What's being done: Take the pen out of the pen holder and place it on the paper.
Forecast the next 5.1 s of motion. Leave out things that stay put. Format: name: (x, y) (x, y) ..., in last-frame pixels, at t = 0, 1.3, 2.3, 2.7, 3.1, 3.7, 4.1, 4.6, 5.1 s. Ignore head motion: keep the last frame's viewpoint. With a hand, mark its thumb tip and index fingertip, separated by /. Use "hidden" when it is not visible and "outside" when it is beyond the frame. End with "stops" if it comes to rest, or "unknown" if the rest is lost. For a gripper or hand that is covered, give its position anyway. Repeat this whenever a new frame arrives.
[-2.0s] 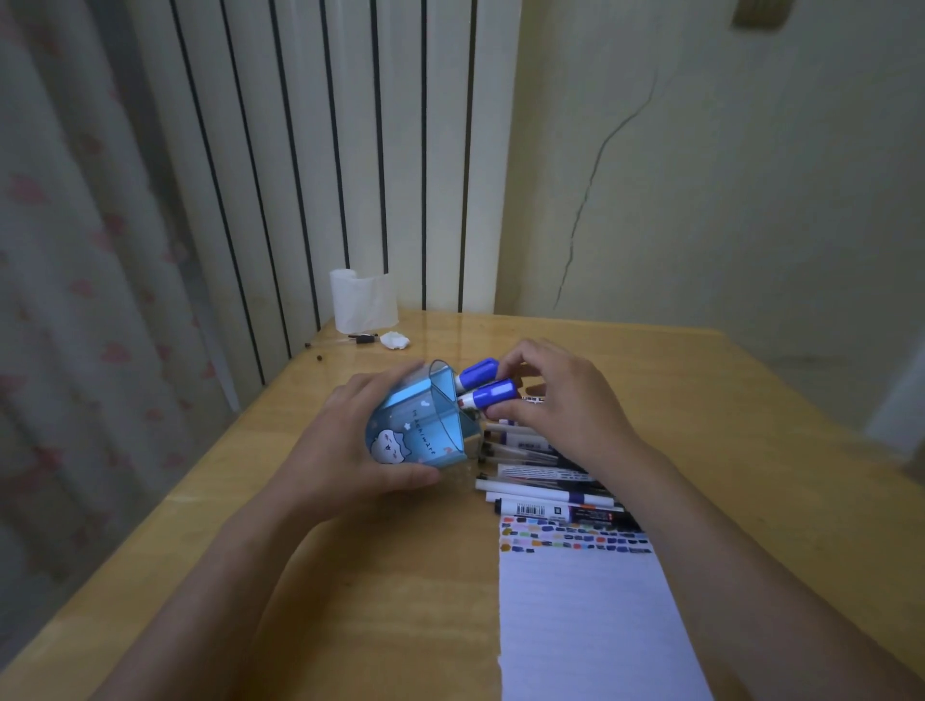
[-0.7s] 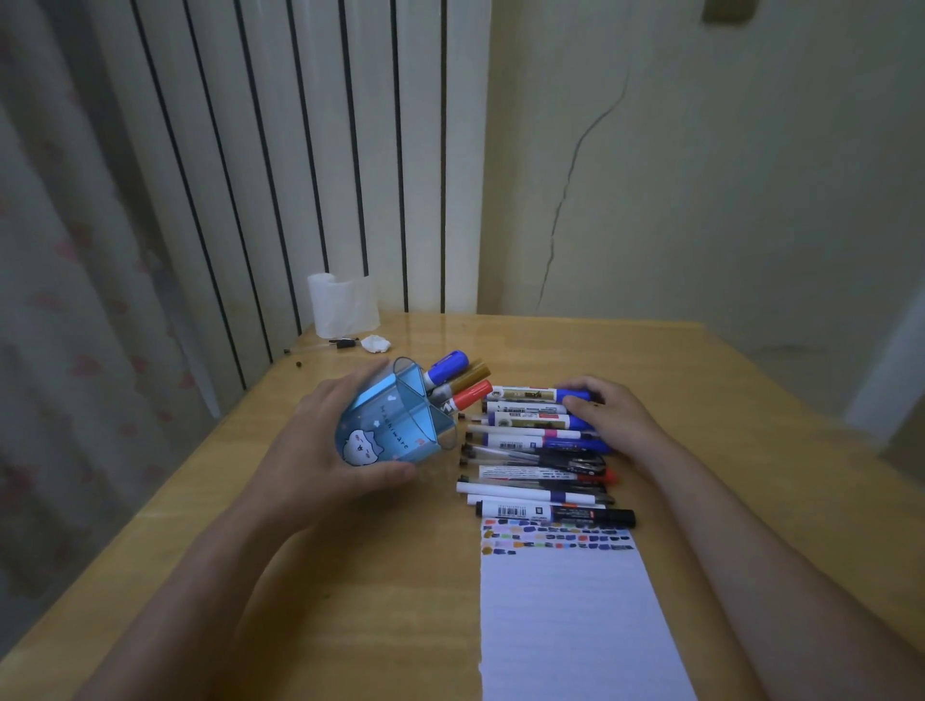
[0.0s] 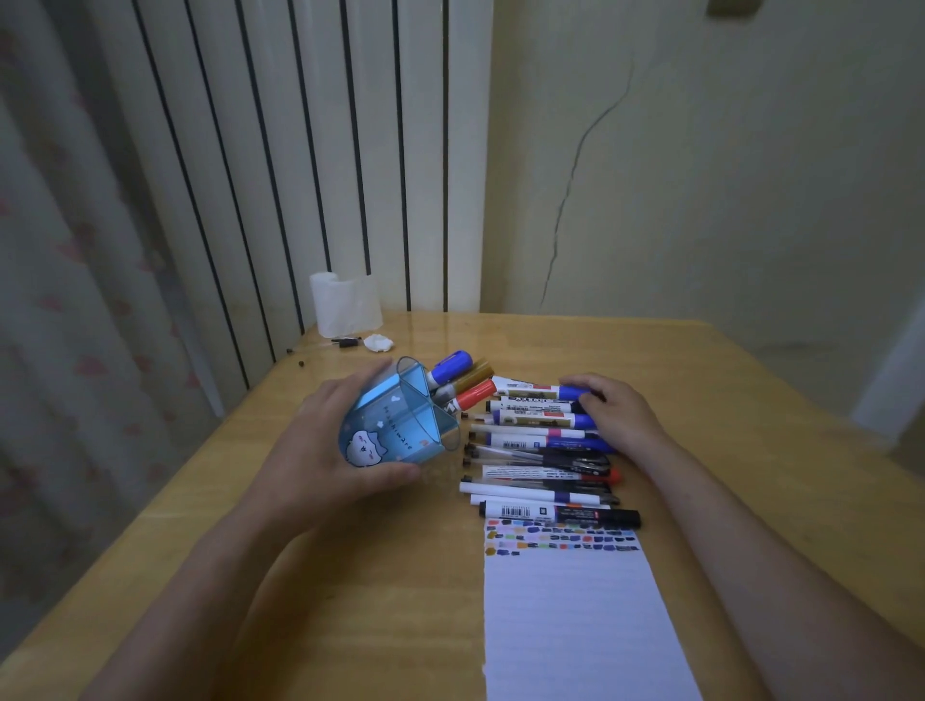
blue pen holder with bear picture: (395, 421) (396, 423) (399, 427) (406, 432) (399, 425) (359, 404) (342, 409) (328, 411) (328, 412)
bunch of blue, gold and red markers: (455, 384) (458, 388) (463, 393) (464, 404) (473, 391) (562, 392) (553, 399) (554, 408) (556, 408)
left hand: (415, 475)/(387, 358) (417, 482)/(391, 359) (420, 488)/(398, 361) (423, 493)/(411, 369) (423, 481)/(398, 361) (392, 434)/(335, 347) (372, 420)/(303, 360) (358, 423)/(284, 367) (366, 424)/(304, 329)
right hand: (585, 393)/(562, 381) (576, 387)/(569, 380) (484, 345)/(470, 334) (458, 383)/(455, 381) (491, 362)/(484, 364) (600, 366)/(596, 376) (584, 380)/(577, 385) (586, 383)/(570, 385) (581, 384)/(573, 377)

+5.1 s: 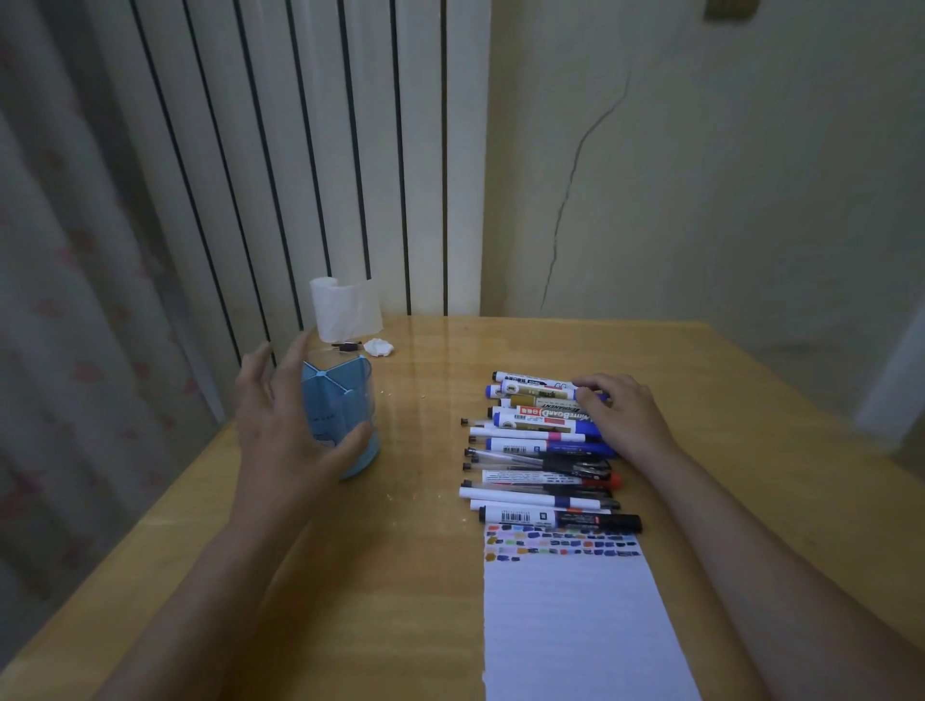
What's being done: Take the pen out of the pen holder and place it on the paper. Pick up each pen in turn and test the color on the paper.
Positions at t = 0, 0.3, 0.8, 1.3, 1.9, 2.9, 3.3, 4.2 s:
black-capped white marker: (561, 519) (561, 519) (561, 519) (566, 525) (582, 495) (610, 533) (598, 544) (625, 535)
left hand: (365, 429)/(303, 335) (458, 477)/(472, 425) (525, 568)/(508, 533) (519, 593)/(501, 537) (518, 587)/(511, 525) (558, 571)/(548, 544) (556, 559)/(548, 550) (572, 577)/(564, 512)
right hand: (581, 388)/(573, 381) (586, 373)/(580, 358) (572, 512)/(580, 497) (592, 537)/(586, 507) (621, 505)/(597, 488) (554, 547)/(557, 538) (565, 522)/(559, 568) (593, 506)/(584, 558)

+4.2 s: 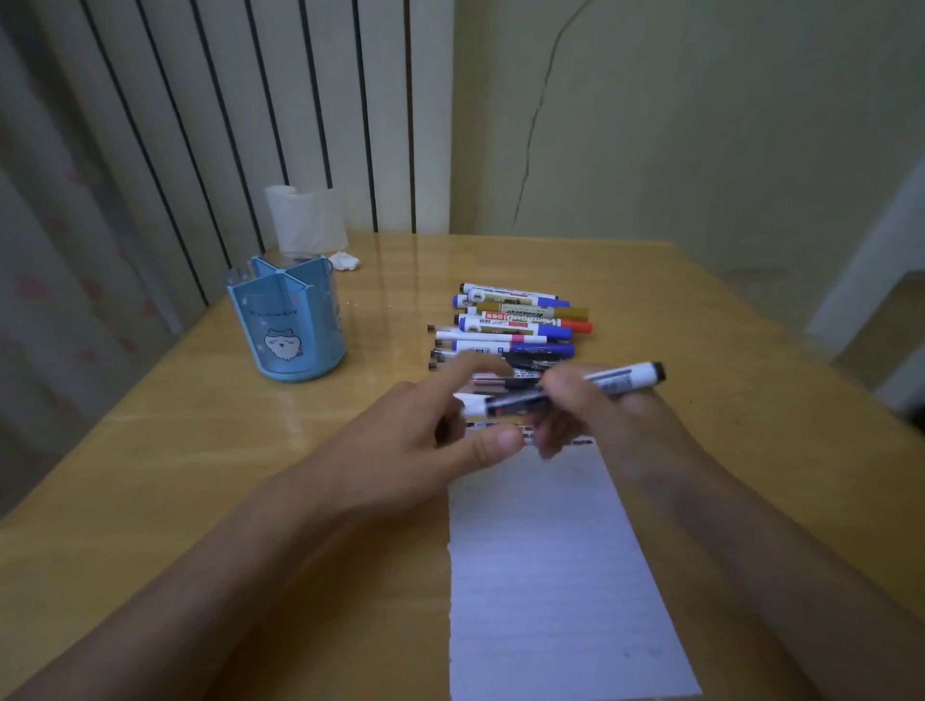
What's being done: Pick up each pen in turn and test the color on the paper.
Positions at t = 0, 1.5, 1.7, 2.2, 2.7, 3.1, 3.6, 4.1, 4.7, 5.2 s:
black-capped white marker: (571, 390) (556, 402) (556, 402) (556, 401) (553, 404) (557, 402) (555, 403) (558, 401) (582, 379) (545, 384)
left hand: (522, 427)/(519, 383) (487, 499)/(477, 426) (486, 498)/(477, 428) (486, 499)/(476, 427) (486, 497)/(477, 427) (485, 499)/(476, 427) (483, 499)/(476, 426) (484, 498)/(476, 426) (421, 397)/(466, 324) (452, 420)/(462, 390)
right hand: (545, 374)/(536, 420) (510, 429)/(514, 431) (509, 430)/(512, 432) (511, 430)/(515, 434) (509, 433)/(512, 436) (512, 431)/(514, 433) (510, 433)/(513, 435) (510, 430)/(516, 433) (551, 372)/(538, 377) (542, 382)/(532, 381)

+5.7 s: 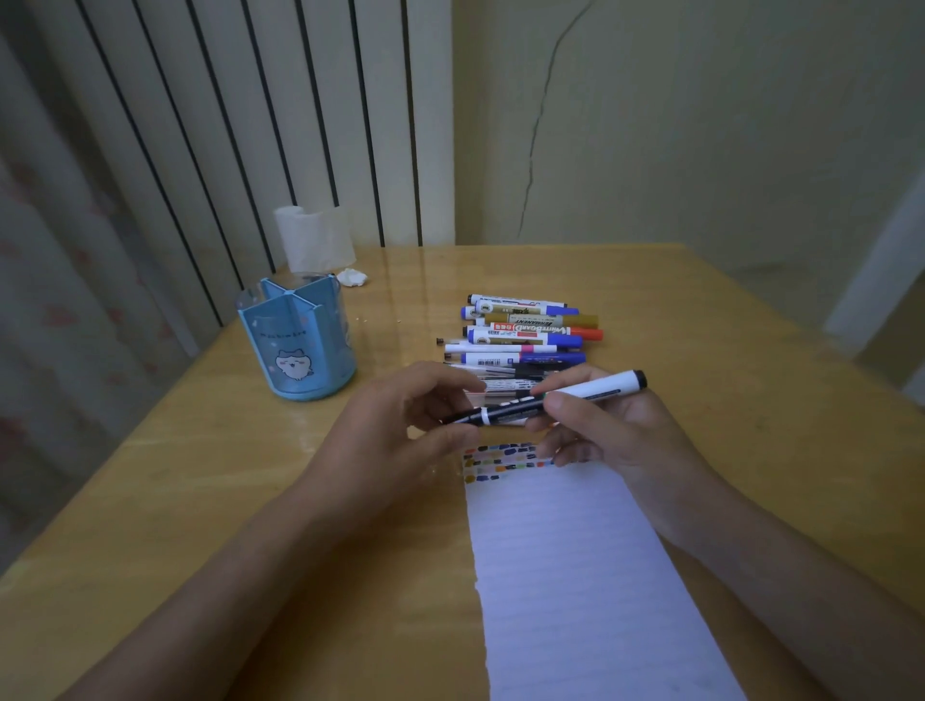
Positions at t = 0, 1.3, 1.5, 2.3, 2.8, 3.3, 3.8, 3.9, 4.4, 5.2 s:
black-capped white marker: (546, 400) (361, 384) outside outside hidden hidden hidden hidden hidden hidden
white pen with orange band: hidden (505, 430) (505, 430) (505, 430) (505, 430) (505, 430) (505, 430) (523, 426) (528, 404) (594, 384)
left hand: (476, 434)/(484, 384) (275, 489)/(286, 431) outside outside outside (440, 457)/(450, 411) (486, 419)/(491, 405) (488, 423)/(491, 409) (489, 400)/(493, 392) (531, 424)/(525, 418)
right hand: (534, 402)/(534, 393) (319, 384)/(321, 407) outside unknown

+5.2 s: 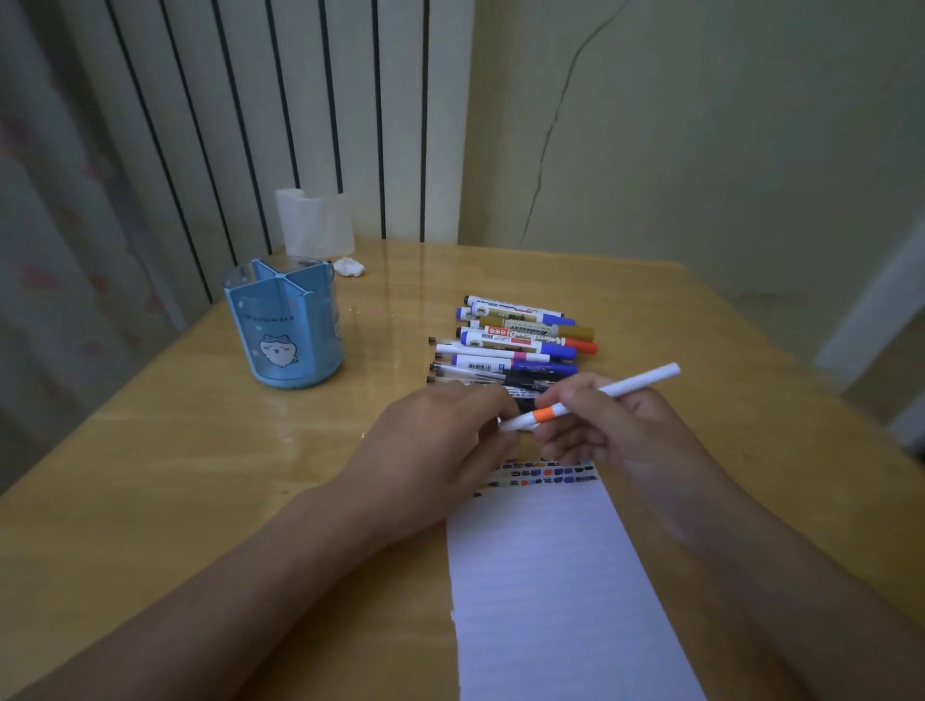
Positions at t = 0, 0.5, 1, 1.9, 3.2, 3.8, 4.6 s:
white pen with orange band: (585, 399) (584, 417) (596, 425) (561, 439) (547, 444) stops
left hand: (516, 434)/(511, 427) (501, 433)/(490, 439) (508, 451)/(485, 473) (482, 460)/(449, 458) stops
right hand: (561, 388)/(541, 409) (552, 400)/(526, 423) (555, 409)/(529, 439) (509, 469)/(508, 463) (503, 479)/(507, 478) stops

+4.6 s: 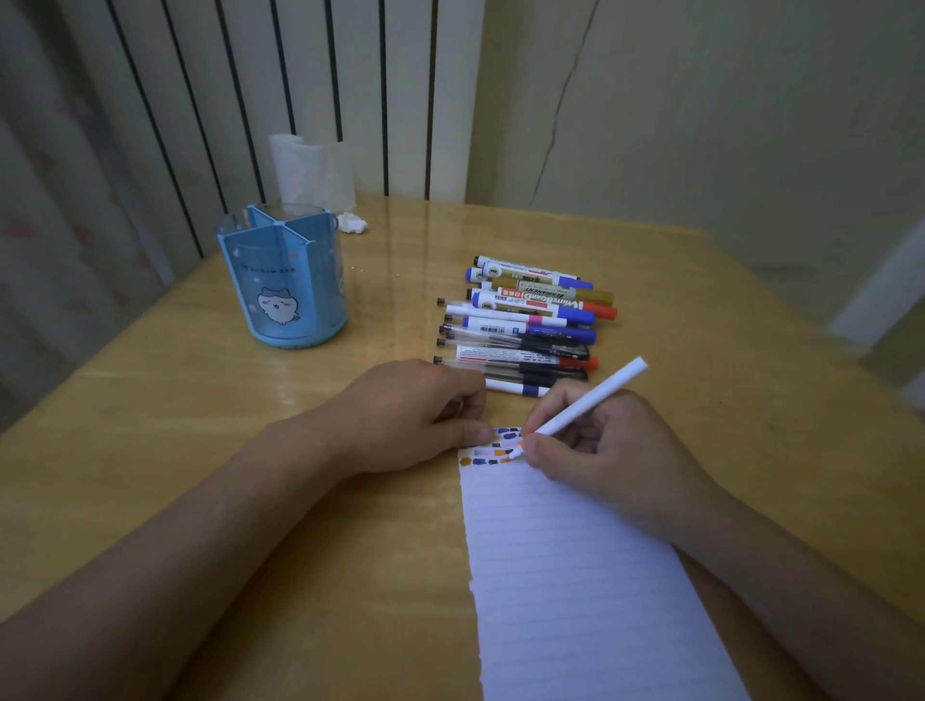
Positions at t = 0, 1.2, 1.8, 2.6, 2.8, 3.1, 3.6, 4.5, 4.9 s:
white pen with orange band: (577, 409) (670, 359) (631, 371) (605, 407) (607, 389) (319, 358) (312, 362) hidden hidden
white pen with purple band: (516, 387) (516, 387) (516, 387) (516, 387) (516, 387) (516, 387) (516, 387) (505, 384) (594, 391)
left hand: (495, 430)/(469, 425) (532, 380)/(534, 369) (555, 409)/(556, 387) (495, 430)/(544, 396) (512, 418)/(520, 397) (315, 387)/(334, 357) (321, 398)/(315, 390) (373, 382)/(373, 316) (529, 349)/(526, 353)
right hand: (524, 444)/(533, 443) (592, 358)/(608, 362) (568, 369)/(579, 373) (534, 403)/(534, 412) (524, 380)/(514, 409) (550, 414)/(540, 398) (580, 402)/(556, 379) (567, 375)/(549, 365) (613, 392)/(601, 378)

